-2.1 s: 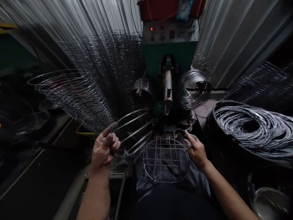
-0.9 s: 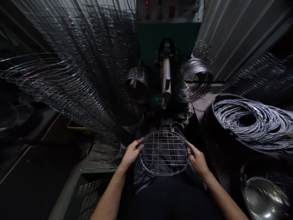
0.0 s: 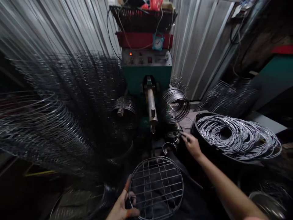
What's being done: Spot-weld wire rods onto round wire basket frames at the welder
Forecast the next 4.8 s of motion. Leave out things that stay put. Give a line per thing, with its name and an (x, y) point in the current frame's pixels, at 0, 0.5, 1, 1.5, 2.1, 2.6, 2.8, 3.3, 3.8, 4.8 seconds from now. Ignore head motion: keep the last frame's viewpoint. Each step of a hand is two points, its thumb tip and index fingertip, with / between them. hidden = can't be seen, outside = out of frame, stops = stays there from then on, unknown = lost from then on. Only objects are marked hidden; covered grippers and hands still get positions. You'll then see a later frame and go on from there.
round wire basket frame: (157, 188) (156, 189) (155, 189) (156, 189) (157, 186) (156, 185) (155, 186) (156, 186) (157, 187) (150, 157)
small wire ring: hidden (176, 103) (178, 106) (157, 184) (157, 185) (156, 184) (155, 185) hidden hidden hidden
short metal rod pieces: (185, 136) (185, 146) (185, 157) (185, 170) (183, 176) (185, 177) (187, 175) (190, 170) (196, 160) (158, 158)
right hand: (182, 137)/(178, 134) (184, 95)/(181, 96) (194, 103)/(191, 100) (181, 168)/(180, 169) (180, 176)/(176, 167) (181, 181)/(177, 169) (182, 197)/(178, 170) (189, 175)/(185, 169) (194, 160)/(191, 159) (158, 160)/(153, 158)

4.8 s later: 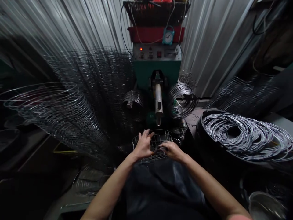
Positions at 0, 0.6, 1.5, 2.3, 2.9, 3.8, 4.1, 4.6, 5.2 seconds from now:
round wire basket frame: (155, 147) (156, 141) (154, 132) (152, 134) (157, 143) (159, 135) (159, 133) (156, 130) (153, 129)
short metal rod pieces: (162, 148) (161, 142) (168, 137) (168, 150) (161, 142) (160, 137) (161, 133) (172, 138) (159, 137)
left hand: (154, 152)/(154, 133) (155, 145)/(153, 128) (154, 133)/(151, 118) (146, 142)/(140, 128) (152, 151)/(154, 135) (155, 140)/(154, 125) (155, 137)/(153, 123) (154, 129)/(151, 117) (146, 136)/(138, 123)
right hand: (162, 150)/(157, 148) (162, 144)/(158, 143) (166, 136)/(167, 134) (169, 152)/(164, 150) (164, 147)/(160, 146) (164, 139)/(159, 138) (161, 135)/(158, 134) (170, 135)/(169, 135) (160, 140)/(157, 138)

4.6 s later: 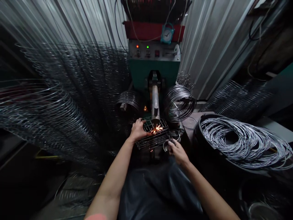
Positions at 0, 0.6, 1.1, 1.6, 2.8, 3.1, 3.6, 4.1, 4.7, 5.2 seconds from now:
round wire basket frame: (152, 134) (149, 134) (155, 148) (155, 145) (153, 134) (153, 139) (151, 149) (154, 151) (154, 145) (153, 139)
short metal rod pieces: (170, 145) (155, 144) (155, 150) (157, 148) (175, 153) (177, 169) (160, 152) (160, 152) (157, 149) (158, 136)
left hand: (150, 134)/(147, 121) (142, 141)/(132, 127) (150, 155)/(147, 138) (151, 150)/(149, 133) (151, 134)/(145, 121) unknown
right hand: (168, 141)/(166, 141) (156, 148)/(153, 144) (157, 151)/(152, 148) (159, 150)/(154, 148) (173, 147)/(172, 147) (175, 166)/(173, 165) (160, 155)/(157, 156) (159, 154)/(155, 150) (158, 149)/(155, 147) (158, 139)/(155, 136)

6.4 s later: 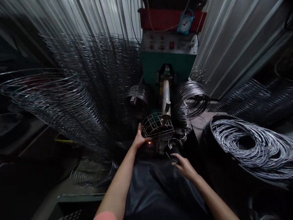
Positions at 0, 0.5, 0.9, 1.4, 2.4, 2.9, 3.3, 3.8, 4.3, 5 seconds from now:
round wire basket frame: (158, 132) (156, 146) (160, 146) (160, 140) (159, 135) (159, 131) (159, 138) (158, 146) (161, 144) (161, 139)
short metal rod pieces: (173, 158) (157, 148) (164, 152) (165, 141) (179, 162) (183, 165) (179, 162) (159, 148) (165, 147) (165, 140)
right hand: (173, 164)/(170, 158) (157, 150)/(153, 149) (165, 154)/(161, 150) (165, 143)/(161, 142) (177, 160)/(177, 159) (181, 165)/(180, 163) (177, 164)/(175, 163) (160, 149)/(158, 149) (166, 151)/(161, 148) (164, 140)/(162, 138)

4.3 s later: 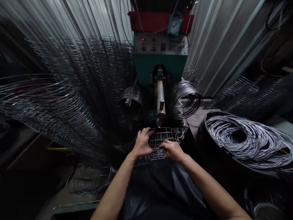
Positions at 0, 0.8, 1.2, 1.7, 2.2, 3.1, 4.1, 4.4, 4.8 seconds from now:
round wire basket frame: (158, 144) (158, 139) (157, 134) (156, 128) (152, 135) (160, 143) (159, 131) (158, 128) (156, 134)
short metal rod pieces: (162, 147) (162, 139) (172, 137) (187, 158) (159, 148) (161, 146) (176, 147) (181, 158) (184, 174)
left hand: (154, 150)/(153, 131) (155, 142)/(153, 125) (155, 135)/(152, 120) (149, 138)/(144, 117) (143, 143)/(137, 127) (151, 150)/(152, 131) (152, 137)/(151, 121) (152, 132)/(149, 118) unknown
right hand: (163, 150)/(159, 147) (161, 139)/(158, 138) (169, 137)/(167, 134) (184, 159)/(184, 158) (161, 149)/(155, 149) (161, 147)/(158, 146) (175, 144)/(172, 142) (179, 151)/(177, 150) (182, 173)/(178, 169)

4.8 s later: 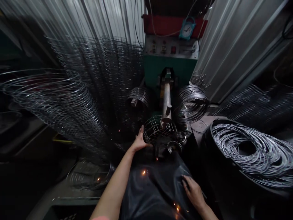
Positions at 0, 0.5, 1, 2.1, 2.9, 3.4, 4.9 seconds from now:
round wire basket frame: (159, 137) (156, 148) (159, 149) (159, 140) (161, 136) (161, 144) (70, 194)
short metal rod pieces: (185, 181) (160, 154) (162, 152) (165, 136) hidden hidden hidden
right hand: (182, 180)/(179, 176) (161, 158)/(156, 158) (162, 156)/(158, 152) (163, 137)/(161, 136) (174, 173)/(170, 170) (184, 154)/(182, 153) (156, 141)/(158, 143)

